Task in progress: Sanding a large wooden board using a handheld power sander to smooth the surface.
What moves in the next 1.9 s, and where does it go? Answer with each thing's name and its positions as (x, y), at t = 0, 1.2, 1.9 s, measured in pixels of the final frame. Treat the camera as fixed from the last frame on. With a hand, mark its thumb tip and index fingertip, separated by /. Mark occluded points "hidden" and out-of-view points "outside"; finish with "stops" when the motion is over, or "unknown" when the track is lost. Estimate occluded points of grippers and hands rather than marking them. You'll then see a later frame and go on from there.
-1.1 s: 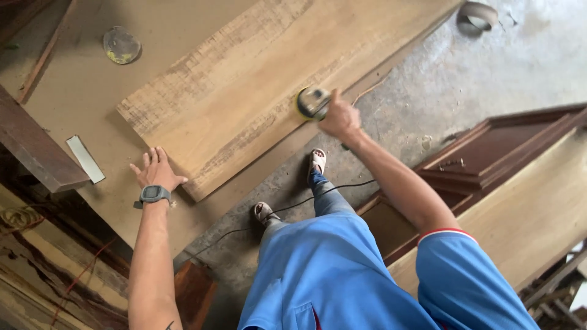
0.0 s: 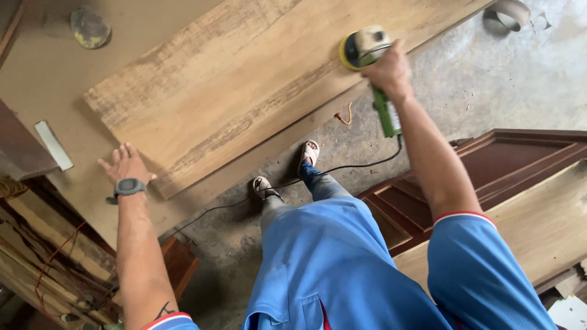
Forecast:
green handheld power sander: (377, 72) (381, 63) (249, 143)
left hand: (156, 177)/(125, 142) (154, 175)/(124, 143) (143, 175)/(114, 151)
right hand: (364, 76)/(392, 46) (367, 69)/(411, 29) (239, 155)/(259, 116)

